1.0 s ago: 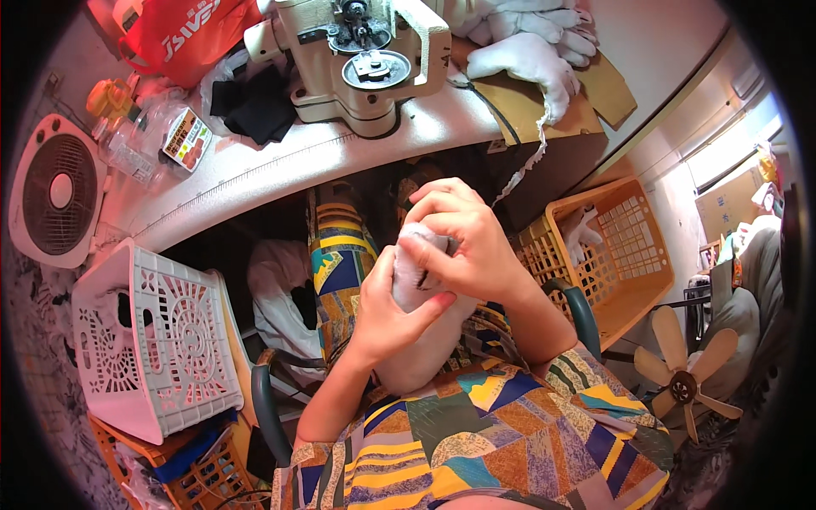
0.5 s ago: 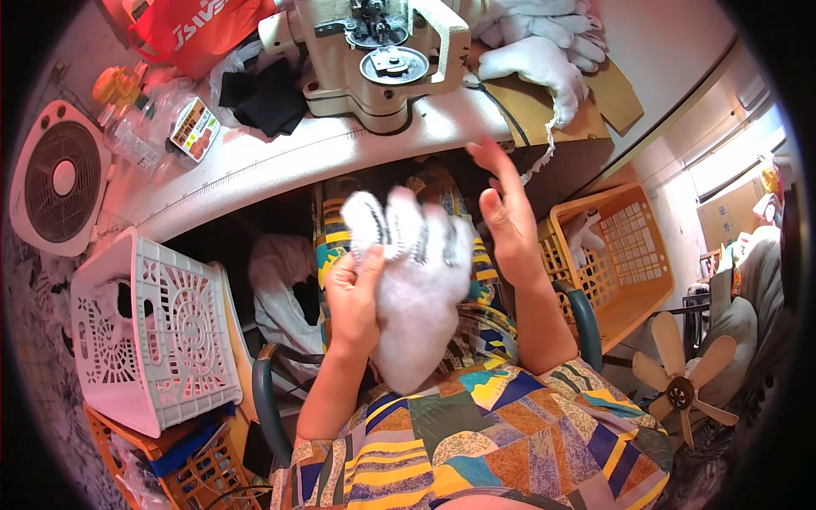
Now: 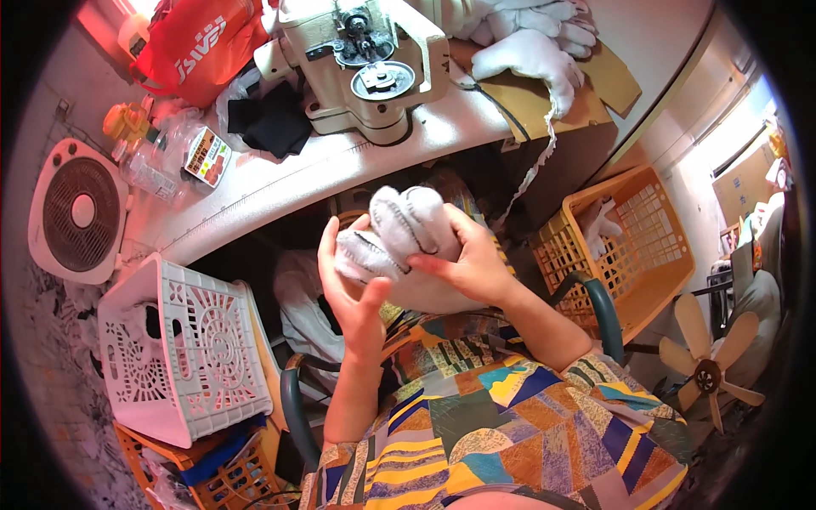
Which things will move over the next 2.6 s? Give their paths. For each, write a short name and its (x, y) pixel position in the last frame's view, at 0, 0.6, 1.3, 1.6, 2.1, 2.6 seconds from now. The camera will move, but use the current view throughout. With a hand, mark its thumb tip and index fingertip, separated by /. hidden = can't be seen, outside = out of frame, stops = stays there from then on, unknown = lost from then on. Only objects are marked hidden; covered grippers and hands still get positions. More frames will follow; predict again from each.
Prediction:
white fleece glove: (411, 255) (393, 279) (394, 236) (369, 259) (354, 282) (374, 279)
left hand: (381, 275)/(347, 219) (358, 233)/(356, 228) (277, 248)/(294, 239) (331, 269)/(356, 233) (309, 276)/(316, 232) (307, 270)/(330, 243)
right hand: (410, 262)/(418, 224) (392, 281)/(391, 230) (469, 209)/(466, 199) (399, 330)/(401, 324) (435, 333)/(432, 323) (447, 284)/(443, 265)

